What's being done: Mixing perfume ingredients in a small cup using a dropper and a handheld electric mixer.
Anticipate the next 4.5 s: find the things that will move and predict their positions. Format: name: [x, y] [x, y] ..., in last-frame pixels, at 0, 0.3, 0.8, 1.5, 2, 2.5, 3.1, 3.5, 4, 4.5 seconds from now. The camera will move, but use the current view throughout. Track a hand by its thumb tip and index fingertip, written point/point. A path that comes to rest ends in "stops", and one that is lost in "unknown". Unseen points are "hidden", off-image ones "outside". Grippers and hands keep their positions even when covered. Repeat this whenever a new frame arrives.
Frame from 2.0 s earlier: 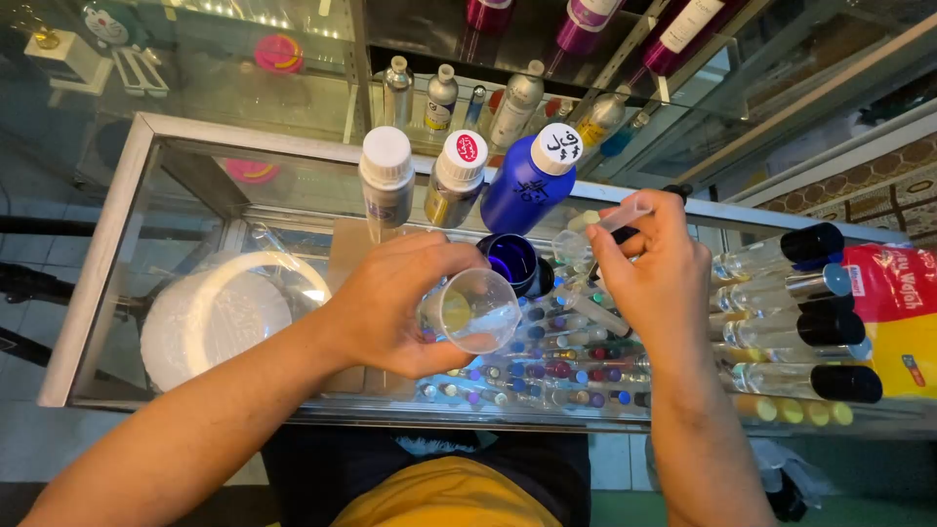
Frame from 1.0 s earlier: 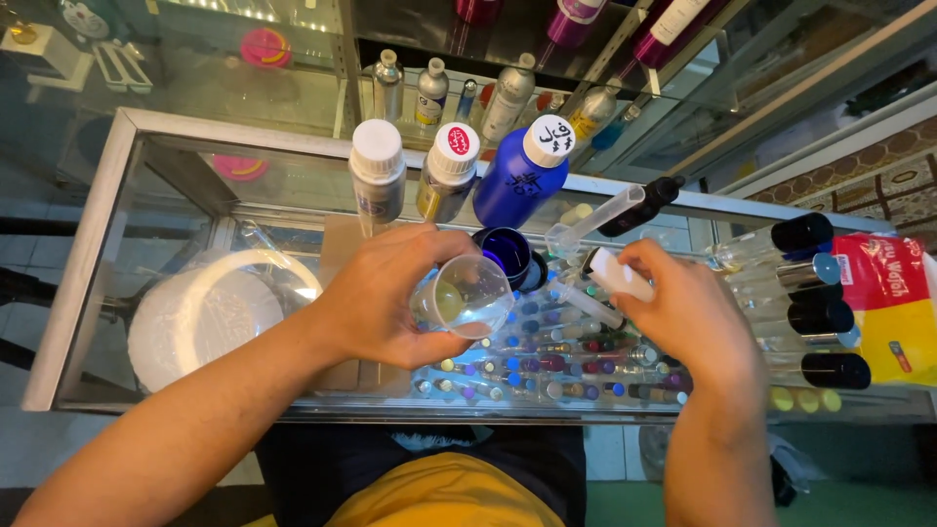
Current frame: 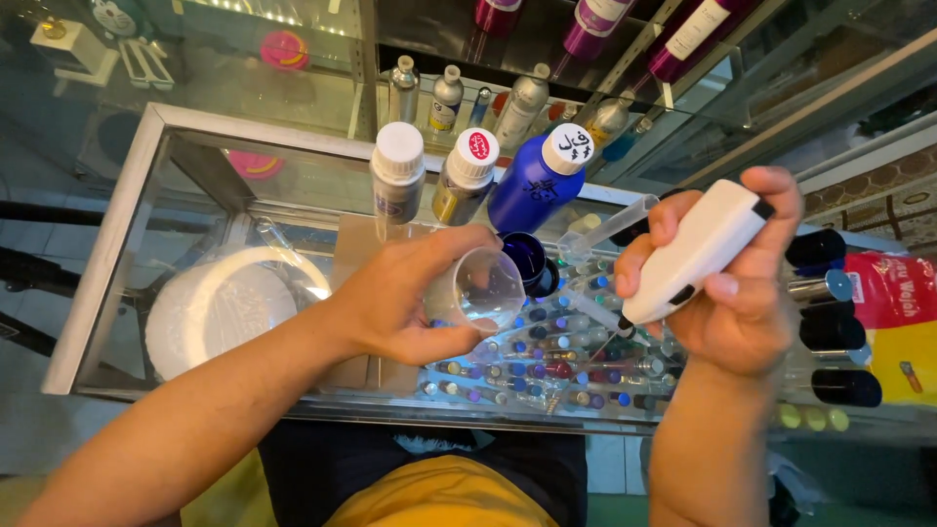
clear plastic measuring cup: [477, 291] [483, 306] [487, 332] [474, 334] [479, 331] stops
white handheld electric mixer: [694, 252] [708, 258] [772, 254] [647, 281] [626, 284] [607, 292] [646, 277] [653, 276] [612, 287] [618, 285]
left hand: [484, 327]/[494, 247] [488, 344]/[506, 265] [474, 365]/[510, 302] [477, 354]/[524, 323] [476, 343]/[523, 323] [484, 342]/[530, 320] [484, 339]/[523, 334] [482, 338]/[525, 333] [482, 336]/[499, 345] [482, 339]/[511, 342]
right hand: [709, 276]/[748, 189] [708, 299]/[777, 202] [752, 289]/[915, 202] [626, 314]/[724, 253] [607, 320]/[696, 264] [586, 333]/[670, 276] [627, 309]/[718, 252] [633, 310]/[725, 258] [591, 321]/[675, 270] [594, 319]/[683, 267]

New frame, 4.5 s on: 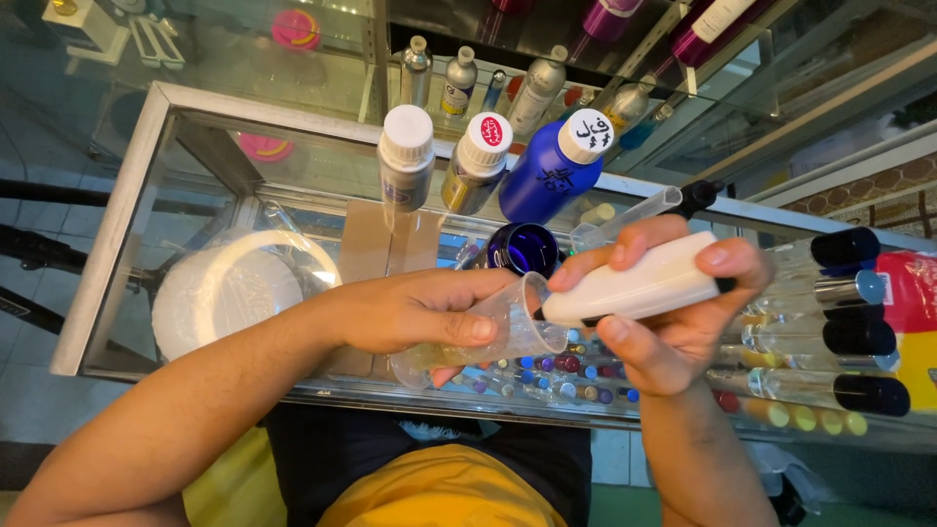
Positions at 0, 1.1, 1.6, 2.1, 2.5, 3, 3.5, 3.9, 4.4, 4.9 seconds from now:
white handheld electric mixer: [634, 283] [625, 286] [616, 288] [696, 274] [661, 278] [633, 284] [619, 288] [680, 273] [649, 281] [616, 288]
right hand: [607, 317]/[706, 266] [601, 323]/[693, 273] [593, 323]/[681, 273] [672, 303]/[783, 258] [636, 310]/[739, 266] [608, 318]/[704, 273] [594, 326]/[682, 278] [658, 304]/[766, 258] [626, 315]/[727, 267] [593, 325]/[678, 276]

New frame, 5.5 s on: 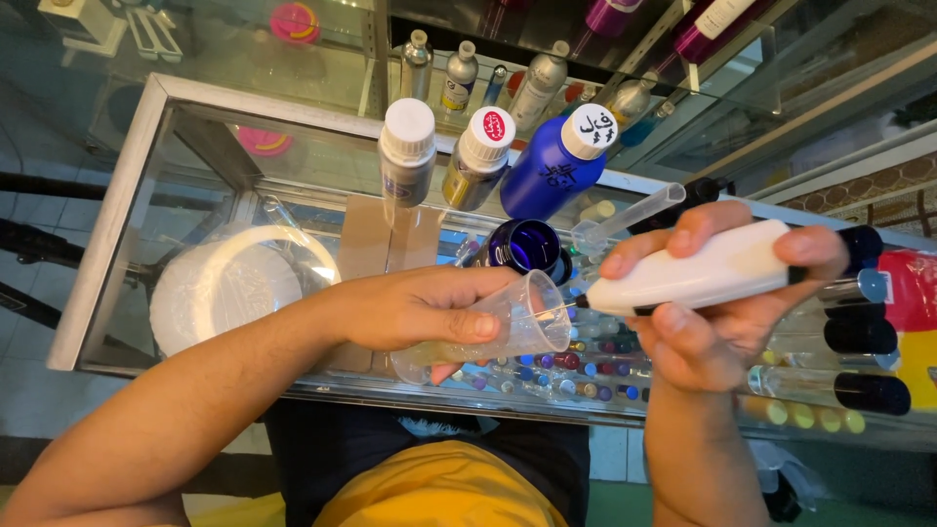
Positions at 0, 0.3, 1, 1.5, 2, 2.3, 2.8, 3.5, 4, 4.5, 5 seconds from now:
white handheld electric mixer: [690, 269] [658, 275] [623, 283] [704, 271] [659, 277] [637, 281] [626, 284] [649, 277] [626, 283] [696, 271] [658, 278]
left hand: [492, 331]/[533, 334] [493, 331]/[529, 334] [493, 331]/[511, 342] [492, 334]/[532, 337] [492, 331]/[532, 337] [492, 333]/[523, 341] [491, 333]/[523, 338] [491, 334]/[527, 340] [493, 333]/[518, 341] [492, 331]/[540, 332] [496, 330]/[537, 330]
right hand: [666, 301]/[775, 257] [633, 307]/[737, 263] [597, 321]/[689, 272] [679, 301]/[798, 260] [634, 312]/[736, 266] [612, 316]/[708, 271] [600, 322]/[695, 274] [623, 312]/[725, 265] [599, 321]/[693, 273] [669, 302]/[787, 261] [634, 313]/[738, 267]

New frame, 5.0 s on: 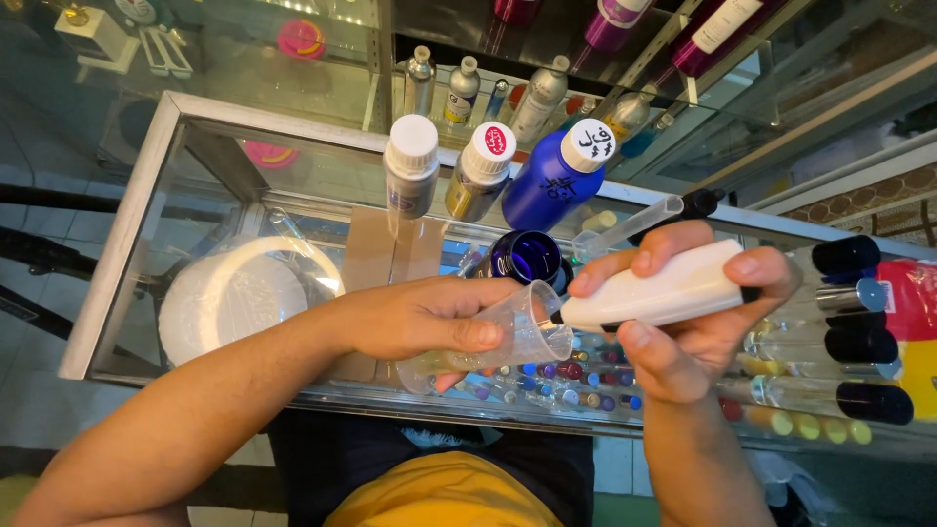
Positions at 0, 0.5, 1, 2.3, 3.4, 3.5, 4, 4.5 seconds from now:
white handheld electric mixer: [654, 288] [622, 294] [700, 279] [623, 291] [679, 277] [678, 276] [685, 276] [726, 293]
left hand: [497, 339]/[537, 340] [496, 341]/[515, 348] [494, 339]/[544, 337] [496, 337]/[514, 348] [492, 336]/[540, 336] [492, 336]/[542, 338] [489, 339]/[539, 338] [473, 358]/[538, 336]
right hand: [632, 322]/[731, 278] [599, 334]/[685, 288] [677, 307]/[788, 262] [601, 328]/[687, 280] [633, 310]/[760, 260] [634, 309]/[758, 259] [646, 303]/[764, 261] [727, 315]/[822, 263]

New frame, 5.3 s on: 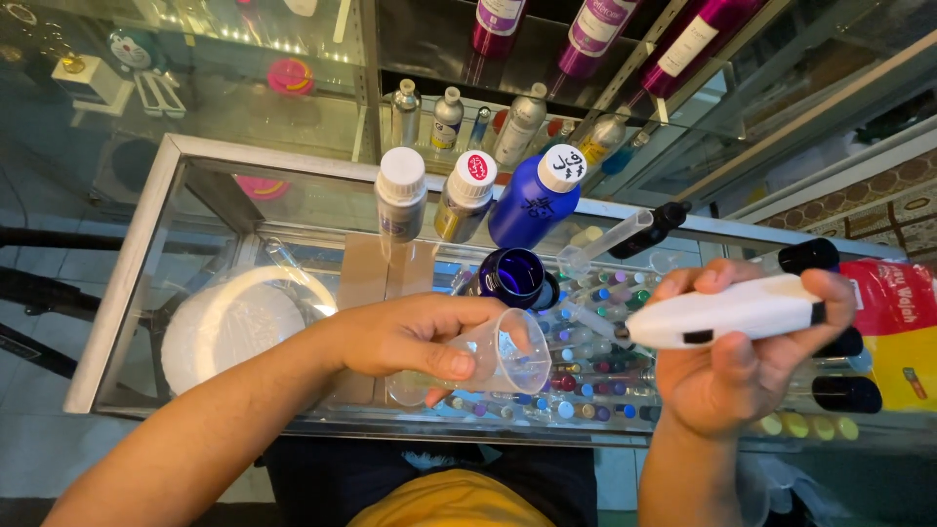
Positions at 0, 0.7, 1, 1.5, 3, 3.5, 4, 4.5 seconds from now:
clear plastic measuring cup: [483, 356] [483, 357] [484, 356] [484, 352] [476, 355] [349, 284] [305, 258] [317, 252]
white handheld electric mixer: [723, 313] [727, 324] [728, 327] [822, 370] [643, 302] stops
left hand: [467, 370]/[525, 350] [464, 372]/[526, 350] [467, 369]/[525, 349] [465, 397]/[518, 347] [461, 407]/[490, 345] [371, 342]/[370, 257] [331, 291]/[307, 219] [312, 322]/[203, 228]
right hand: [725, 325]/[814, 289] [741, 338]/[825, 306] [737, 340]/[836, 314] [749, 383]/[822, 335] [596, 362]/[594, 354] [570, 354]/[567, 343] [567, 354]/[565, 339] [539, 345]/[541, 307]

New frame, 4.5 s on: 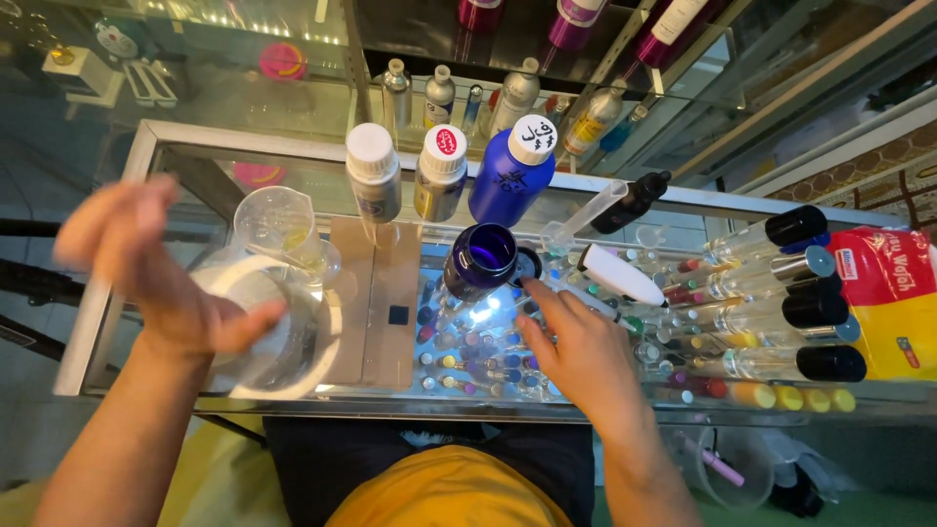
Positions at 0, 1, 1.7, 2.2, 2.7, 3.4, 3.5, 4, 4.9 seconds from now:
dark blue glass jar: [479, 261] [482, 269] [483, 290] stops
black jar lid: [524, 266] [539, 312] [510, 279] [502, 280] stops
left hand: [279, 299]/[152, 204] [507, 295]/[488, 227] [509, 316]/[503, 251] [506, 315]/[504, 252] [505, 314]/[502, 251] [506, 316]/[502, 251] stops
right hand: [522, 321]/[525, 283] [530, 333]/[535, 286] [502, 310]/[514, 274] [499, 308]/[504, 278] [494, 304]/[508, 272] [493, 305]/[509, 273] [496, 306]/[507, 275] [493, 306]/[503, 272] [482, 313]/[500, 268]

